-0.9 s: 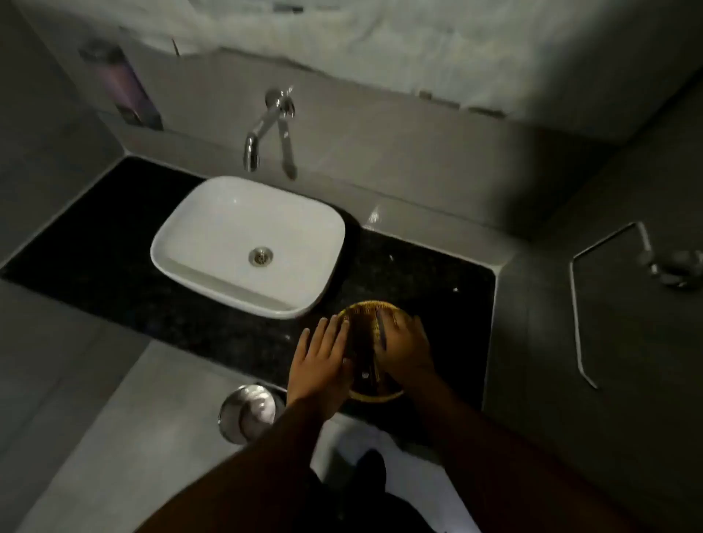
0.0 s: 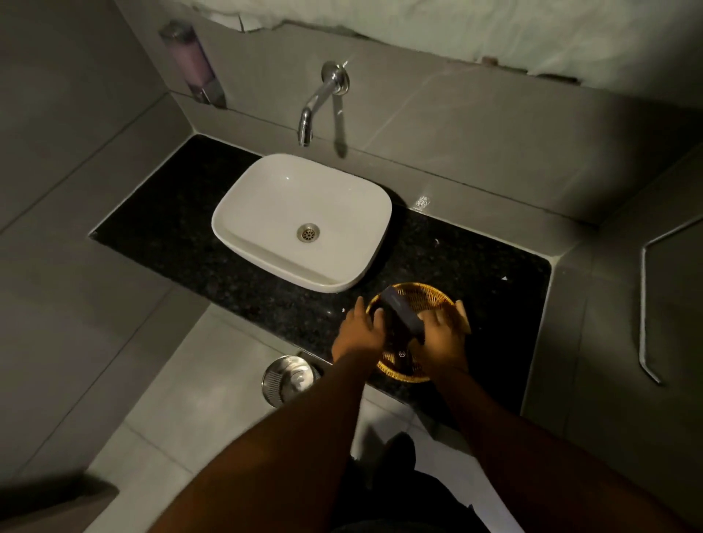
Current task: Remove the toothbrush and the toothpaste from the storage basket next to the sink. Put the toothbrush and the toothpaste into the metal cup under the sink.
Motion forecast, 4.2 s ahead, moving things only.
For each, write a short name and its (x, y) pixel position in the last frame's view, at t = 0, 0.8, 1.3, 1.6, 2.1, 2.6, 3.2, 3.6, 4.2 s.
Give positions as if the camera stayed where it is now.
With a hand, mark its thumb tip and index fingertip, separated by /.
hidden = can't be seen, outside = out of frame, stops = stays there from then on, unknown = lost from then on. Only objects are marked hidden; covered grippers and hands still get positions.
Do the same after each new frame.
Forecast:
long dark grey cardboard box: (404, 313) (411, 325) (409, 327) (404, 321) (386, 278) (385, 290) (396, 307) (397, 274) (382, 249)
left hand: (381, 310)/(361, 296) (385, 312)/(380, 311) (387, 323)/(374, 324) (375, 318)/(366, 315) (379, 289)/(371, 294) (385, 315)/(387, 314) (406, 295)/(402, 278) (402, 275)/(397, 270) (376, 235)/(363, 218)
right hand: (408, 340)/(418, 320) (422, 345)/(423, 322) (425, 346)/(418, 326) (423, 342)/(416, 319) (391, 319)/(398, 303) (402, 285)/(399, 289) (406, 304)/(412, 315) (394, 306)/(386, 315) (403, 314)/(404, 337)

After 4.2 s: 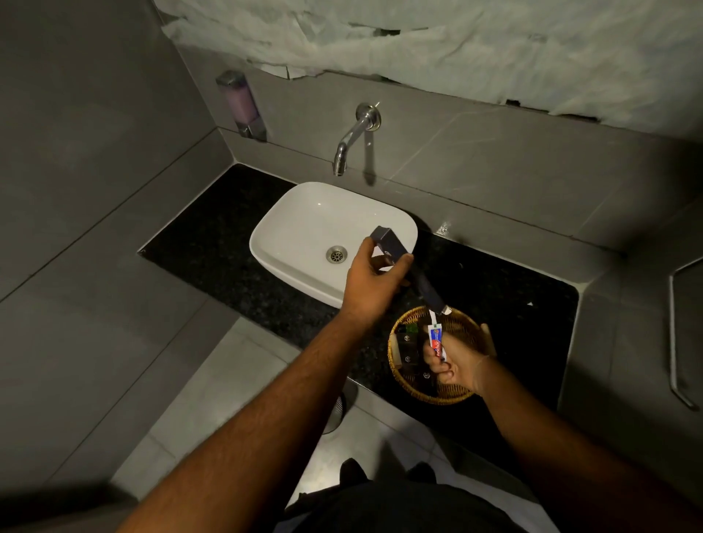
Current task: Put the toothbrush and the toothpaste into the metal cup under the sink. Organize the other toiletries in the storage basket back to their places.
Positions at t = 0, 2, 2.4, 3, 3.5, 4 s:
long dark grey cardboard box: (410, 269) (313, 393) stops
white toothbrush: (435, 326) (399, 348) (395, 340) (426, 355) (424, 329) (441, 338)
small toothpaste tube: (436, 342) (403, 375) (406, 361) (425, 366) (441, 370) (463, 361)
left hand: (407, 255)/(395, 239) (289, 419)/(276, 399) (361, 389)/(366, 366) (409, 375)/(416, 350) (407, 339)/(400, 342) (427, 351)/(438, 358)
right hand: (429, 333)/(431, 355) (397, 360)/(393, 378) (412, 347)/(404, 373) (437, 346)/(446, 341) (446, 363)/(445, 367) (460, 363)/(467, 368)

